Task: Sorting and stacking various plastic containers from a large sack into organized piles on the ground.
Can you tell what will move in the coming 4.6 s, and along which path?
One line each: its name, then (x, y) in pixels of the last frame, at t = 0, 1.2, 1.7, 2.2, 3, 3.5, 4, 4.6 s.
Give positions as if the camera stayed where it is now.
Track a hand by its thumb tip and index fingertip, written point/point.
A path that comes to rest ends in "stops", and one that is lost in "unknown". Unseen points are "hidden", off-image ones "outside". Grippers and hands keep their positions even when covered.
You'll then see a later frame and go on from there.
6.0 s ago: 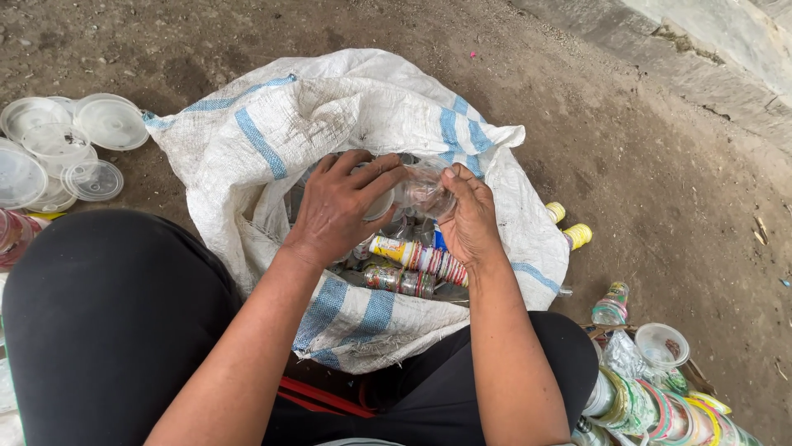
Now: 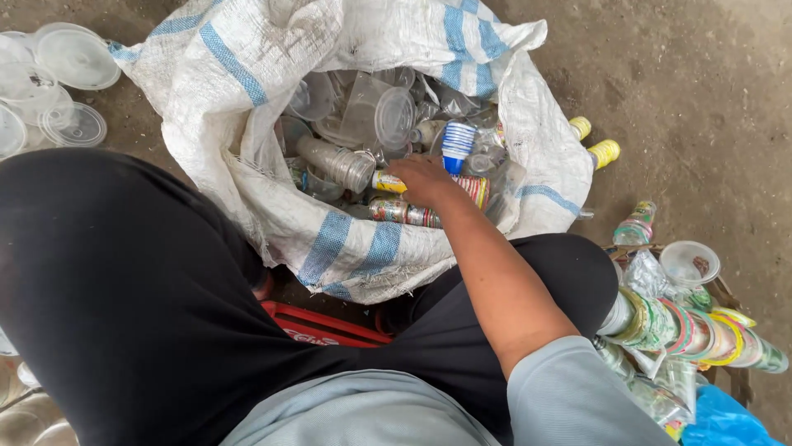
stack of clear plastic cups: (337, 164) (381, 116) (378, 109) (368, 126) (356, 151) stops
white woven sack with blue stripes: (365, 130) (365, 130) (365, 130) (365, 130) (403, 114) (398, 139) (392, 153) (392, 153)
round clear plastic lid: (395, 118) (395, 118) (395, 118) (395, 118) (395, 118) (413, 126) (424, 133) (417, 114)
small translucent plastic tub: hidden hidden hidden hidden (334, 88) (328, 99) (297, 110) (373, 105)
left hand: (191, 225)/(159, 146) (332, 216)/(325, 207) (313, 203)/(308, 204) (302, 193)/(299, 191) (244, 49)/(267, 42) (341, 103)/(311, 84) (216, 82)/(259, 87) (388, 136)/(360, 99)
right hand: (403, 195)/(388, 173) (393, 163)/(385, 125) (399, 140)/(405, 99) (389, 145)/(403, 145) (396, 167)/(393, 139) (411, 152)/(408, 147) (435, 144)/(435, 142) (436, 111)/(433, 104)

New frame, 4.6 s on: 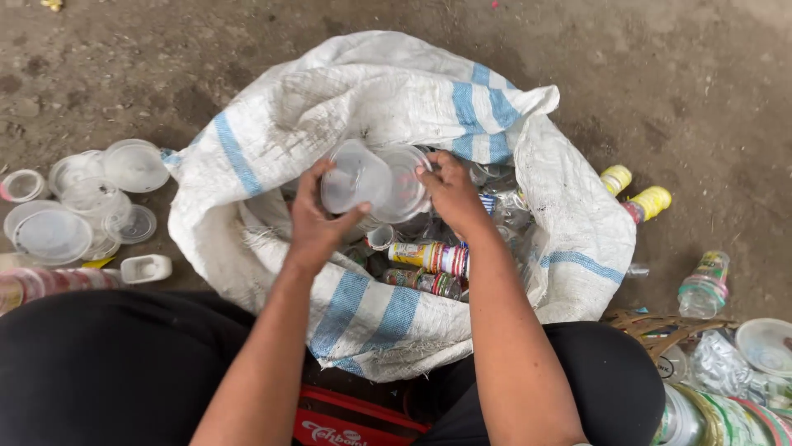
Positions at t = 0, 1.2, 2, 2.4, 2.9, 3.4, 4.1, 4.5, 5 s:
stack of clear plastic cups: (364, 210) (364, 210) (353, 236) (361, 242) (365, 213) (365, 213) (368, 224) (390, 285) (390, 285)
round clear plastic lid: (398, 183) (157, 197) (144, 200) stops
bunch of clear plastic lids: hidden hidden hidden (369, 202) (369, 202) (363, 215) (355, 191) (372, 201) (232, 104)
left hand: (372, 209)/(342, 174) (143, 221)/(143, 209) (217, 154)/(228, 133) (292, 200)/(290, 172) (308, 196)/(304, 168) (294, 169)/(293, 166) (319, 192)/(314, 182) (368, 207)/(358, 167) (212, 135)/(221, 83)
right hand: (426, 172)/(425, 164) (383, 163)/(394, 129) (367, 247)/(374, 227) (373, 248)/(390, 246) (396, 200)/(398, 180) (400, 224)/(398, 218) (406, 213)/(400, 198) (395, 199)/(407, 187) (400, 177)/(402, 168)

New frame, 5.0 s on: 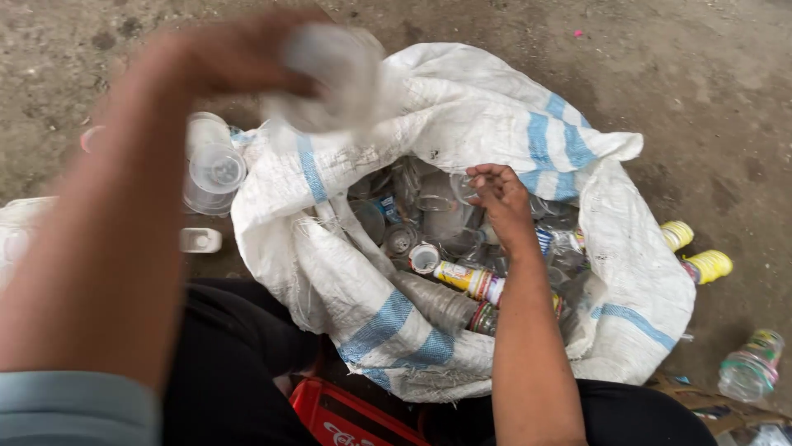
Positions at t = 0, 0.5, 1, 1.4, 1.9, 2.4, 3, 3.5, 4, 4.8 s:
bunch of clear plastic lids: (332, 78) (150, 142) (169, 193) (169, 193) (169, 193) (169, 193) (169, 193) (169, 193) hidden hidden
bunch of clear tubs and lids: hidden hidden hidden hidden hidden hidden hidden (461, 149) (429, 85) (311, 43)
clear plastic cup: hidden hidden hidden hidden hidden hidden hidden (495, 188) (483, 186) (401, 177)
left hand: (304, 107)/(321, 53) (122, 167)/(118, 138) (167, 152)/(145, 126) (335, 109)/(345, 82) (413, 183)/(432, 147) (433, 184)/(457, 151) (434, 187)/(456, 163) (451, 170)/(486, 129) (412, 71)/(427, 81) (314, 24)/(333, 25)
right hand: (473, 182)/(475, 172) (473, 192)/(473, 182) (445, 194)/(434, 184) (488, 219)/(482, 209) (477, 186)/(495, 163) (488, 165)/(503, 149) (457, 162)/(481, 174) (496, 171)/(495, 157) (477, 159)/(470, 97) (397, 130)/(388, 120)

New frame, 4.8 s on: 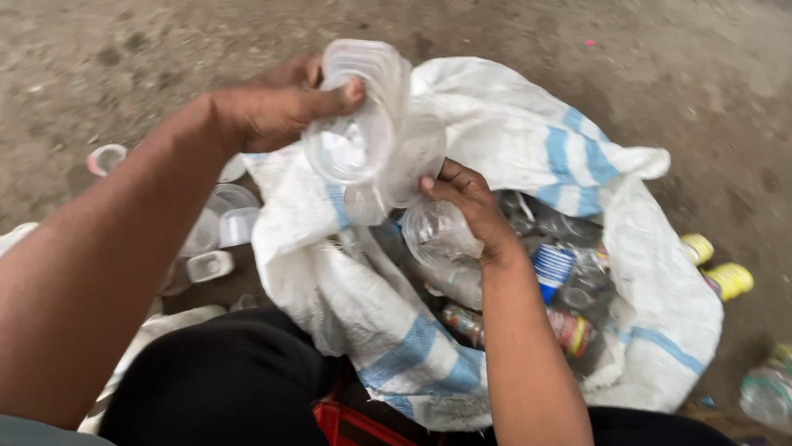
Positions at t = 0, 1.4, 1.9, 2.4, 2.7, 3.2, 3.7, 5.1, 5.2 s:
stack of clear plastic cups: (460, 286) (460, 286) (460, 286) (460, 286) (460, 286) (460, 286) (460, 286) (477, 286) (487, 282)
bunch of clear tubs and lids: (361, 118) (194, 153) (194, 184) (172, 189) stops
clear plastic cup: (439, 233) (316, 242) (377, 228) (321, 197) (271, 190) (193, 168) (380, 263) (498, 252) (507, 277)
flattened clear plastic cup: hidden hidden hidden hidden (387, 148) (415, 203) (529, 262) (603, 265) (596, 259)
left hand: (361, 96)/(374, 91) (222, 145)/(201, 139) (207, 198)/(160, 169) (329, 221)/(325, 165) (275, 202)/(262, 160) (185, 171)/(179, 153) (376, 281)/(367, 214) (506, 289)/(513, 251) (532, 307)/(538, 251)
right hand: (435, 187)/(425, 176) (285, 192)/(293, 198) (363, 170)/(360, 175) (327, 139)/(324, 131) (386, 128)/(389, 110) (435, 204)/(446, 153) (531, 297)/(561, 226) (611, 249)/(635, 232) (612, 250)/(641, 226)

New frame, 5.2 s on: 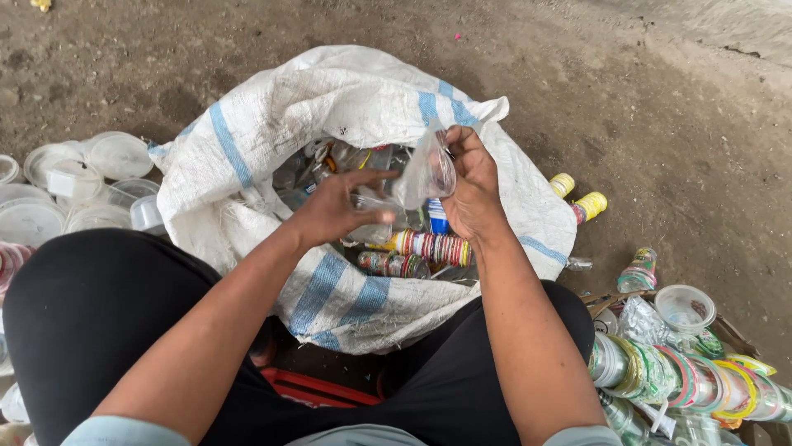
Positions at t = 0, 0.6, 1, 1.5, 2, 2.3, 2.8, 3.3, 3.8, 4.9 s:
stack of clear plastic cups: (371, 221) (362, 219) (359, 218) (352, 221) (351, 216) (356, 220) (355, 225) (354, 228) (353, 224) (365, 229)
flattened clear plastic cup: (426, 170) (393, 166) (399, 164) (399, 163) (399, 164) (417, 195) (424, 206) (401, 165) (407, 171) (399, 187)
left hand: (395, 220)/(396, 180) (369, 175)/(369, 160) (377, 177)/(374, 153) (372, 172)/(366, 145) (371, 177)/(381, 131) (385, 195)/(402, 152) (389, 209)/(405, 168) (370, 179)/(380, 146) (377, 183)/(379, 145) (396, 206)/(387, 148)
right hand: (432, 159)/(450, 142) (406, 173)/(419, 175) (427, 161)/(422, 158) (430, 169)/(422, 171) (438, 179)/(437, 138) (422, 199)/(420, 169) (414, 200)/(410, 176) (440, 156)/(443, 139) (428, 179)/(425, 197) (445, 175)/(400, 171)

